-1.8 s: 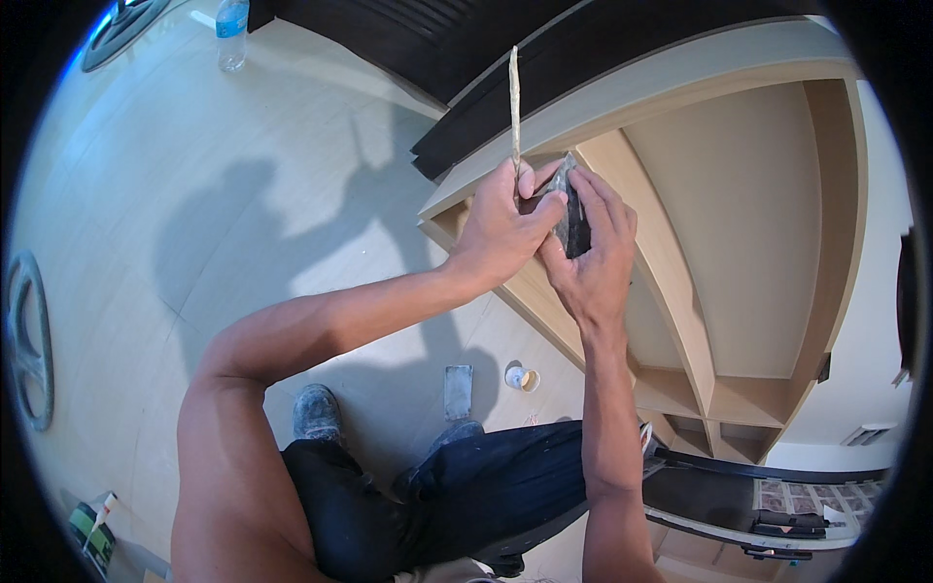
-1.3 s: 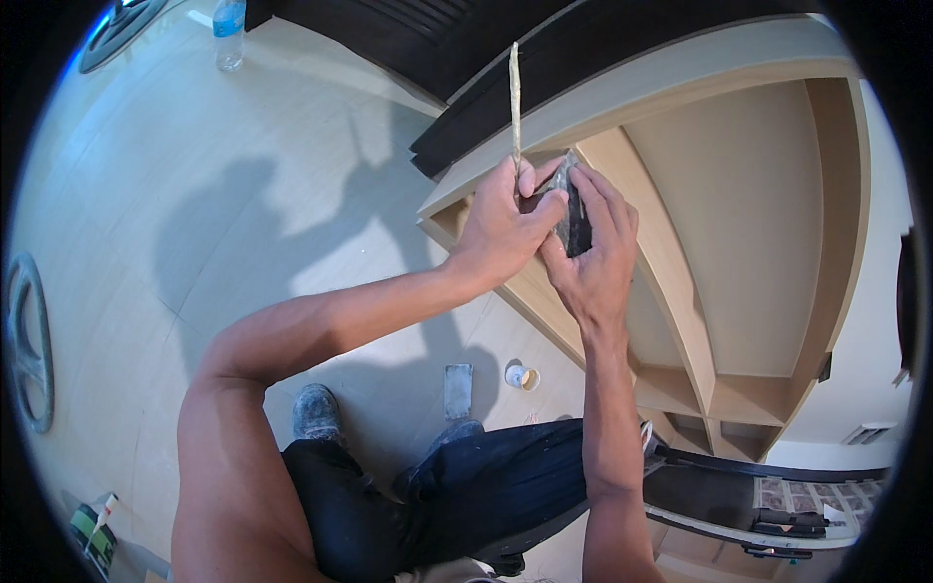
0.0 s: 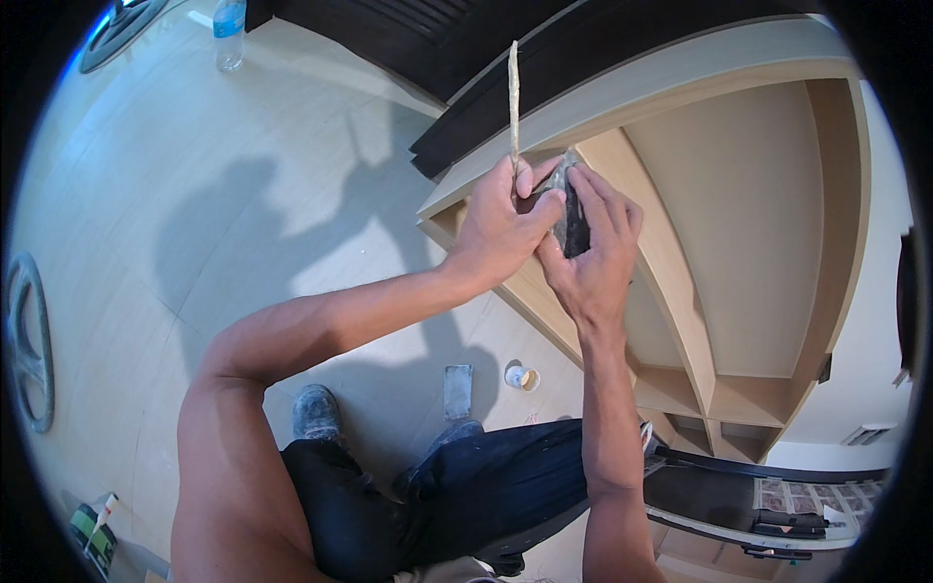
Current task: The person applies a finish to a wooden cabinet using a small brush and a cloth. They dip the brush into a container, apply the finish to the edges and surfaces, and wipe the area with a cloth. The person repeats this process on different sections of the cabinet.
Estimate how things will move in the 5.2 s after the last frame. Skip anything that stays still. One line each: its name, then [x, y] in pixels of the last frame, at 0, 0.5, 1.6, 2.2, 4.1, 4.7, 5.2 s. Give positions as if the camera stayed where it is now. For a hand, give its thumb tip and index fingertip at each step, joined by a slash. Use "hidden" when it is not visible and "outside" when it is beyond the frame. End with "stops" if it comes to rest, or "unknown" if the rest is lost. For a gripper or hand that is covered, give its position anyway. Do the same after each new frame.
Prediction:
thin paintbrush: [515, 120] [483, 108] [486, 77] [505, 145] [650, 178] [638, 172] [643, 175]
dark metal scraper plate: [569, 206] [558, 227] [518, 284] [549, 261] [611, 390] [613, 384] [613, 382]
left hand: [556, 198]/[521, 196] [535, 170]/[499, 172] [551, 155]/[509, 132] [531, 203]/[510, 212] [621, 418]/[580, 422] stops
right hand: [539, 232]/[574, 178] [538, 253]/[557, 195] [532, 271]/[525, 264] [565, 255]/[571, 246] [651, 179]/[660, 178] [635, 174]/[643, 172] [637, 175]/[647, 175]

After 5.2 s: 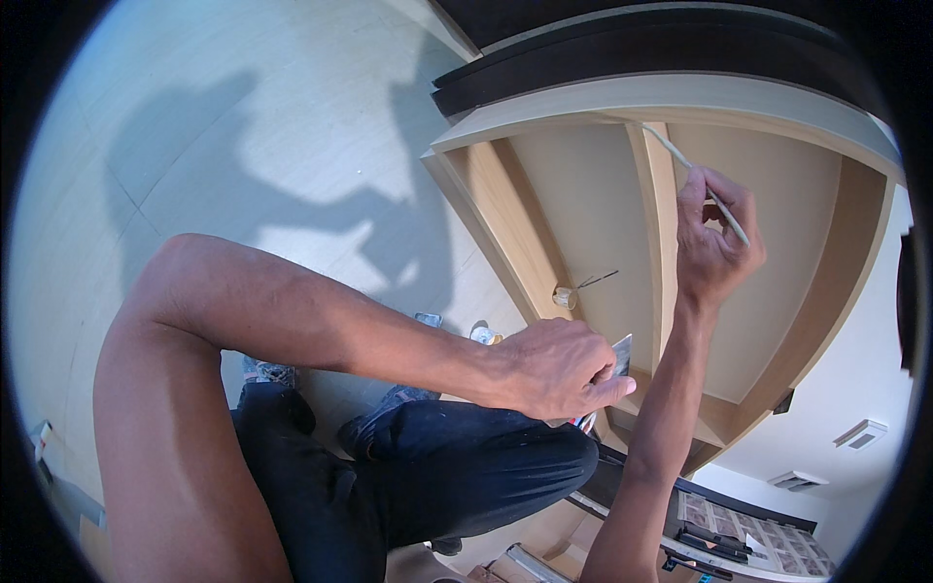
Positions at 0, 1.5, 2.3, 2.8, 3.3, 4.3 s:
thin paintbrush: [698, 175] [703, 176] [694, 178] [694, 174] [703, 181] [737, 308]
dark metal scraper plate: [618, 360] [616, 353] [617, 360] [616, 358] [615, 353] [563, 207]
left hand: [623, 392]/[579, 392] [621, 386]/[576, 386] [620, 392]/[576, 390] [617, 388]/[575, 389] [616, 383]/[575, 390] [559, 185]/[631, 143]
right hand: [692, 172]/[702, 176] [699, 176]/[704, 175] [686, 173]/[694, 176] [684, 171]/[695, 175] [695, 177]/[705, 180] [751, 318]/[743, 319]

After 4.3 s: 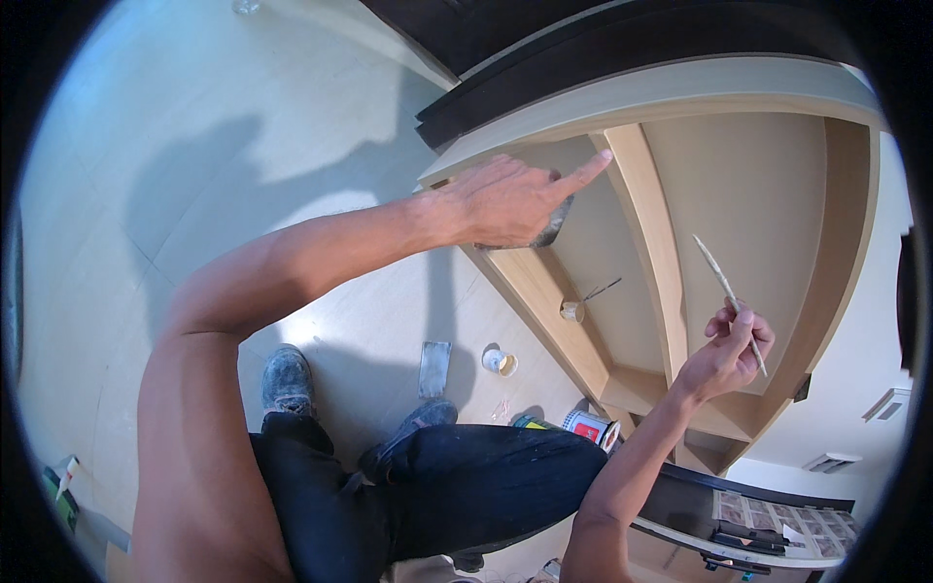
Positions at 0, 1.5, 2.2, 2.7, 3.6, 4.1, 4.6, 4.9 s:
thin paintbrush: [733, 302] [600, 269] [552, 245] [526, 176] [552, 185] [556, 209] [568, 226] [569, 235]
dark metal scraper plate: [542, 227] [533, 363] [522, 350] [507, 301] [527, 304] [522, 324] [527, 336] [528, 338]
left hand: [536, 206]/[601, 152] [595, 296]/[588, 287] [574, 269]/[574, 265] [546, 196]/[538, 215] [573, 210]/[564, 233] [576, 237]/[557, 256] [582, 257]/[561, 275] [578, 264]/[563, 279]
right hand: [749, 310]/[742, 313] [606, 296]/[610, 284] [586, 280]/[575, 267] [571, 138]/[561, 135] [620, 175]/[623, 175] [594, 168]/[605, 162] [610, 147]/[608, 155] [607, 143]/[605, 153]

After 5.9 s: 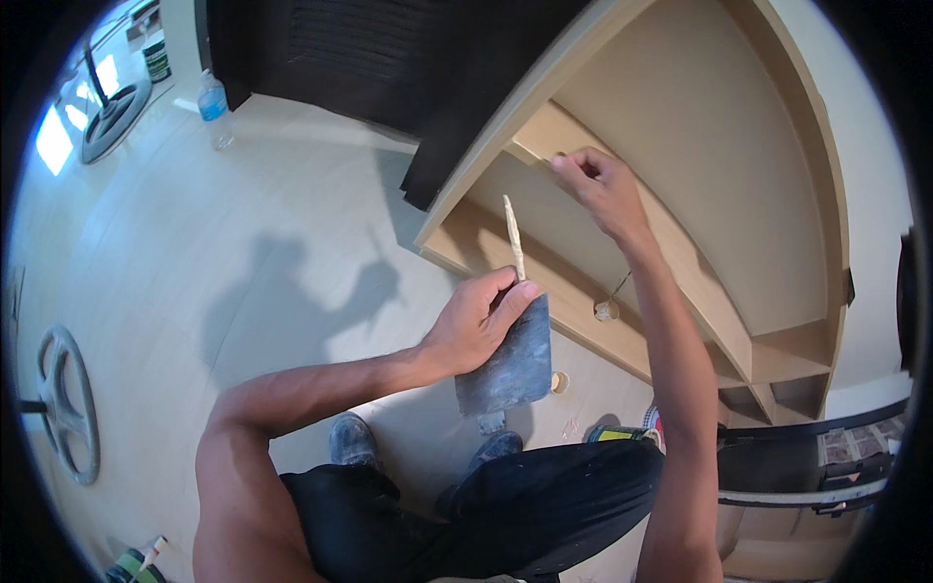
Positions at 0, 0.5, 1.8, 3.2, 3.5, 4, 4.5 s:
thin paintbrush: [519, 265] [507, 286] [542, 374] [618, 410] [607, 350] [540, 313] [479, 296]
dark metal scraper plate: [509, 359] [485, 377] [494, 418] [507, 403] [441, 392] [399, 398] [433, 418]
small paper cup of beige finish: [558, 382] [558, 382] [558, 382] [554, 377] [500, 354] [465, 347] [490, 352]
left hand: [532, 286]/[527, 298] [512, 313]/[510, 330] [513, 382]/[504, 387] [541, 398]/[548, 370] [491, 382]/[497, 344] [460, 378]/[459, 334] [485, 388]/[505, 330]
right hand: [558, 161]/[560, 174] [547, 298]/[543, 278] [546, 374]/[540, 373] [629, 414]/[623, 412] [619, 341]/[609, 345] [548, 303]/[538, 307] [505, 306]/[495, 300]

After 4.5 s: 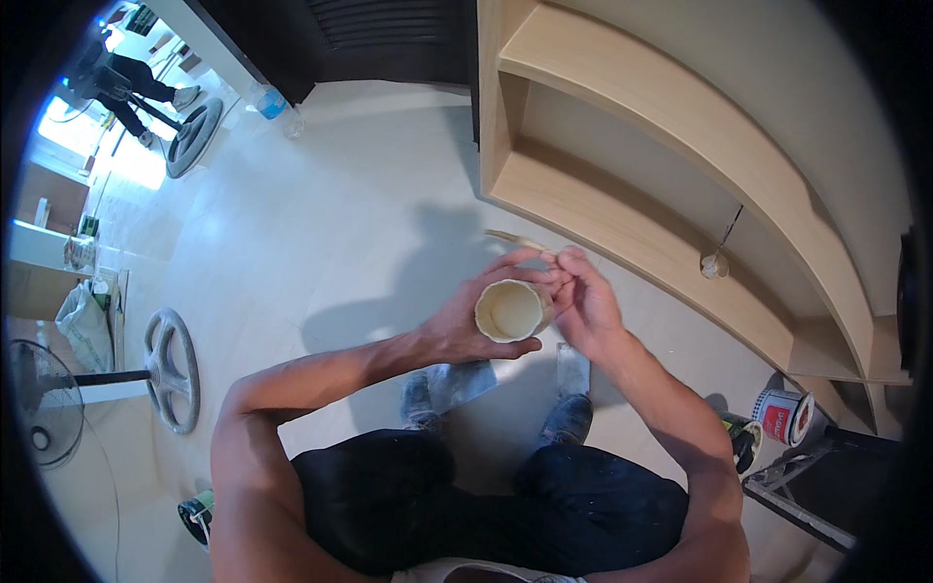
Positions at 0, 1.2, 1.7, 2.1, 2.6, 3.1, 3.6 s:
thin paintbrush: [536, 246] [386, 261] [384, 259] [392, 259] [421, 268] [485, 288] [567, 261]
dark metal scraper plate: [462, 382] [394, 381] [391, 379] [395, 381] [399, 387] [425, 406] [434, 398]
small paper cup of beige finish: [512, 310] [385, 297] [382, 292] [389, 293] [417, 309] [475, 331] [476, 315]
left hand: [530, 353]/[552, 284] [435, 322]/[411, 255] [433, 317]/[408, 253] [440, 321]/[417, 255] [452, 340]/[442, 272] [493, 368]/[509, 306] [507, 353]/[493, 294]
right hand: [567, 257]/[557, 250] [497, 200]/[501, 196] [503, 198]/[507, 198] [498, 199]/[504, 196] [492, 204]/[504, 218] [501, 308]/[499, 299] [581, 275]/[562, 263]

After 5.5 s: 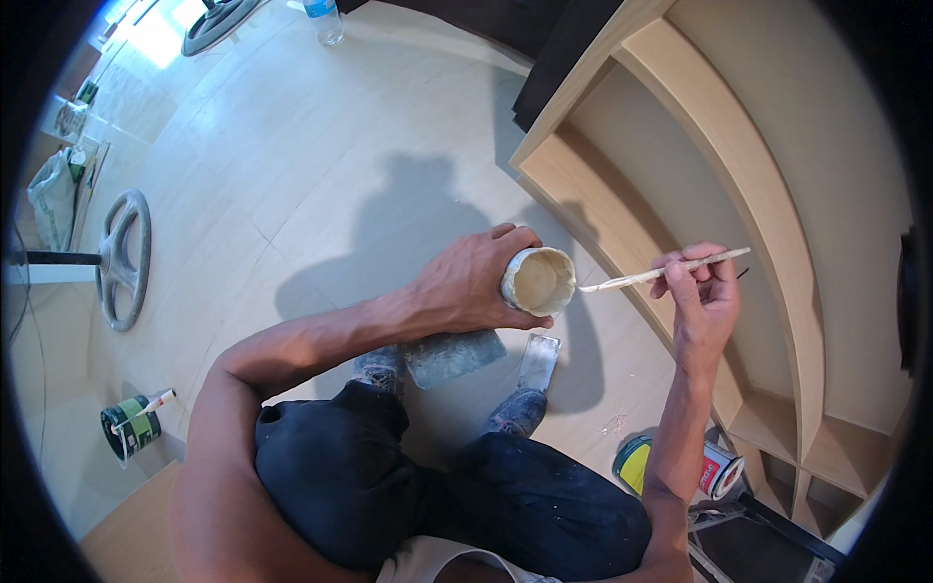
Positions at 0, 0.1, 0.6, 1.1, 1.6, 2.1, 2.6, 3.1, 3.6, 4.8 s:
thin paintbrush: [665, 271] [647, 272] [666, 265] [664, 265] [639, 263] [647, 260] [761, 103] [728, 51] [716, 45] [712, 43]
dark metal scraper plate: [453, 356] [456, 357] [459, 351] [458, 352] [455, 349] [454, 352] [433, 350] [421, 354] hidden [422, 355]
small paper cup of beige finish: [539, 281] [542, 284] [545, 276] [545, 273] [540, 268] [538, 271] [503, 268] [489, 270] hidden [491, 273]
left hand: [545, 325]/[536, 260] [547, 325]/[538, 260] [553, 322]/[544, 254] [559, 324]/[548, 255] [557, 319]/[543, 253] [553, 318]/[543, 253] [531, 318]/[520, 256] [515, 321]/[509, 263] unknown
right hand: [666, 266]/[681, 254] [658, 262]/[669, 256] [675, 251]/[683, 255] [674, 254]/[681, 252] [653, 254]/[670, 241] [657, 248]/[674, 246] [773, 92]/[751, 91] [730, 39]/[711, 48] [716, 37]/[701, 46] [714, 32]/[695, 40]

